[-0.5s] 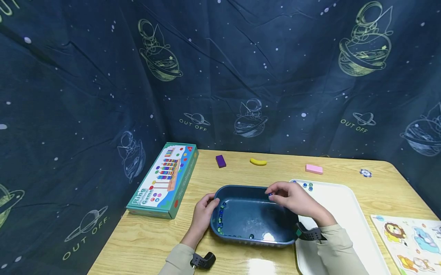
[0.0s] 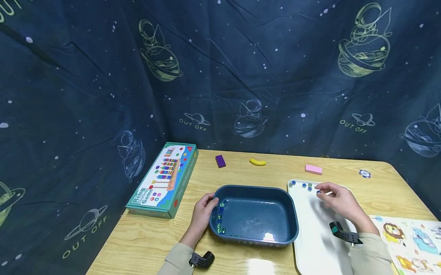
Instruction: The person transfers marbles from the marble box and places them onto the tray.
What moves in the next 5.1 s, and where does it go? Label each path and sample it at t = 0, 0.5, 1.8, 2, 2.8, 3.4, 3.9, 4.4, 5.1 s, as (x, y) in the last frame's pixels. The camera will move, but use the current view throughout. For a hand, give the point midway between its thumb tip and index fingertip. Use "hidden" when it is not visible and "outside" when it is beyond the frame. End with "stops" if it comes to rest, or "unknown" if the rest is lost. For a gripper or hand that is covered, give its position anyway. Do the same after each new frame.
blue glass marble: (318, 191) (322, 199) (313, 185) stops
green glass marble: hidden hidden hidden hidden hidden (223, 221) (240, 201) (294, 185) (317, 195)
right hand: (307, 190) (315, 196) (219, 202) (215, 208) (218, 233) (217, 220) (232, 201) (286, 184) (310, 192)

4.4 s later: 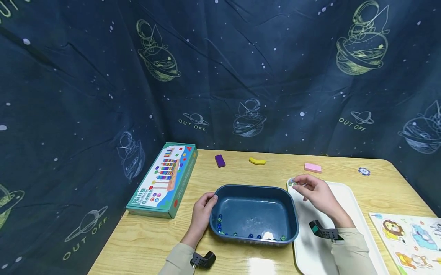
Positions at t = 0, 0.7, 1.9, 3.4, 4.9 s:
green glass marble: (294, 183) (316, 194) (305, 189) hidden hidden
blue glass marble: hidden hidden hidden (223, 231) (317, 193)
right hand: (285, 183) (310, 190) (218, 206) (217, 229) (309, 191)

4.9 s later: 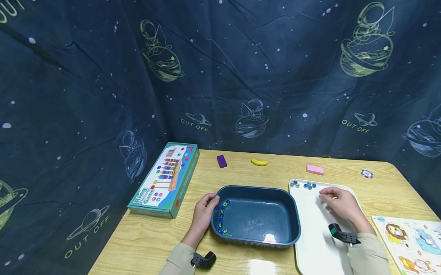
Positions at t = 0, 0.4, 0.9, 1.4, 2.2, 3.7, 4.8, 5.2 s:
blue glass marble: hidden hidden hidden hidden hidden (226, 212) (326, 196) (326, 197)
right hand: (311, 193) (313, 196) (314, 186) (252, 188) (219, 210) (219, 212) (313, 192) (316, 195)

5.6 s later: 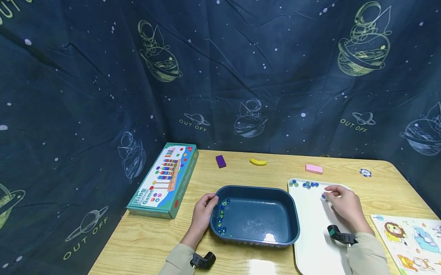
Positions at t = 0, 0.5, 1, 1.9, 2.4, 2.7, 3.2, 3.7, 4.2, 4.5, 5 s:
blue glass marble: hidden hidden hidden hidden (226, 229) (236, 210) (281, 190) (316, 190) (317, 197) (319, 195) hidden
right hand: (316, 189) (256, 184) (218, 206) (219, 232) (220, 227) (229, 209) (272, 190) (306, 189) (310, 194) (312, 192) (281, 183)

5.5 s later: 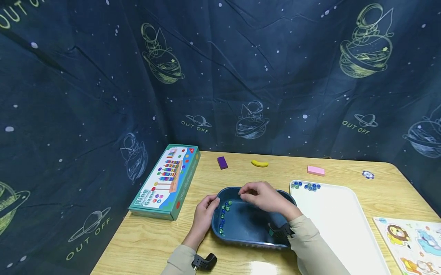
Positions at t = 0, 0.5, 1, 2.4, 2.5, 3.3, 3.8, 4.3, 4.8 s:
green glass marble: hidden hidden hidden (265, 198) (274, 196) (328, 196) (326, 201) (321, 191) (321, 191)
right hand: (234, 195) (217, 215) (221, 235) (257, 196) (266, 194) (317, 194) (317, 199) (322, 193) (277, 186)

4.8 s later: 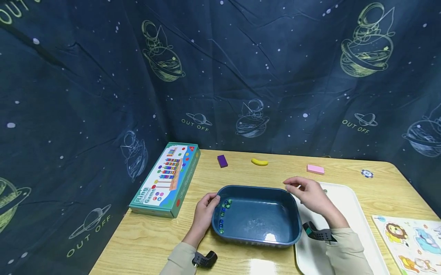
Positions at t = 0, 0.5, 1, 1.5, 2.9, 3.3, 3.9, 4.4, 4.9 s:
blue glass marble: hidden hidden hidden hidden (290, 190) (310, 191) (324, 198) (324, 198) hidden
right hand: (277, 184) (230, 196) (217, 215) (221, 231) (281, 189) (301, 190) (315, 196) (315, 196) (304, 183)

